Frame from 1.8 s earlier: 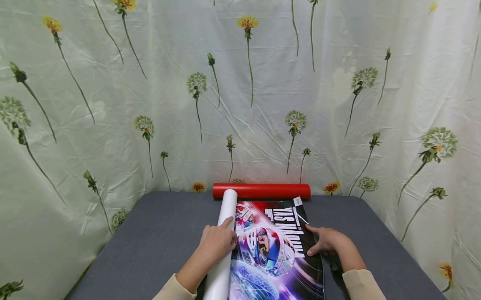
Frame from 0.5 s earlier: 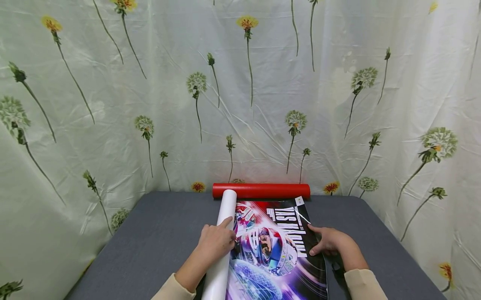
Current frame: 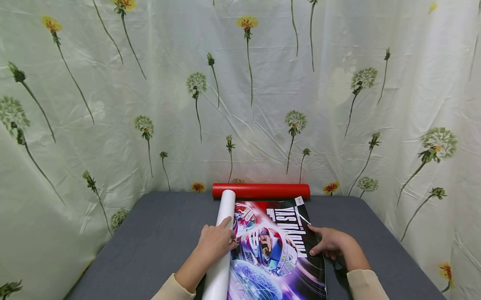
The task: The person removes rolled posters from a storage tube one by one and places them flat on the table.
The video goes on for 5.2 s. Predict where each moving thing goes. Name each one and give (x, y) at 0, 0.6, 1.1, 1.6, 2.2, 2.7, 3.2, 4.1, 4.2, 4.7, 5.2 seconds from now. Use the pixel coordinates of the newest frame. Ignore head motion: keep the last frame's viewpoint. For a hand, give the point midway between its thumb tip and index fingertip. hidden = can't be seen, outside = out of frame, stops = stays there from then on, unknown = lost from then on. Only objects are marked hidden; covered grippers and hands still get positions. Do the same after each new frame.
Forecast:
right hand: (308, 242) (309, 241) (310, 241) (313, 242) (315, 242) (316, 242) (319, 242) (321, 241) stops

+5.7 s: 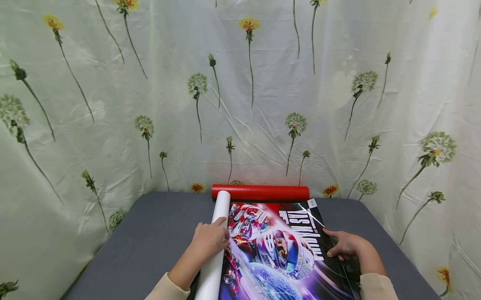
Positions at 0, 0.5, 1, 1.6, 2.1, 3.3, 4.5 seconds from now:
left hand: (225, 244) (224, 245) (223, 246) (221, 247) (218, 247) (215, 244) (211, 243)
right hand: (326, 245) (327, 245) (329, 245) (330, 245) (331, 245) (335, 245) (337, 246)

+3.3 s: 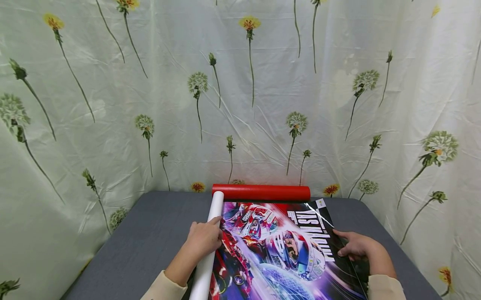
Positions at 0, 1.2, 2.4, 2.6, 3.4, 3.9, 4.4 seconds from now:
colorful racing poster: (274, 249) (274, 249) (265, 248) (266, 247) (269, 236) (263, 232) hidden
left hand: (216, 244) (213, 243) (189, 232) (188, 231) (178, 214) (173, 203) unknown
right hand: (336, 244) (338, 246) (339, 245) (340, 241) (348, 226) (353, 217) unknown

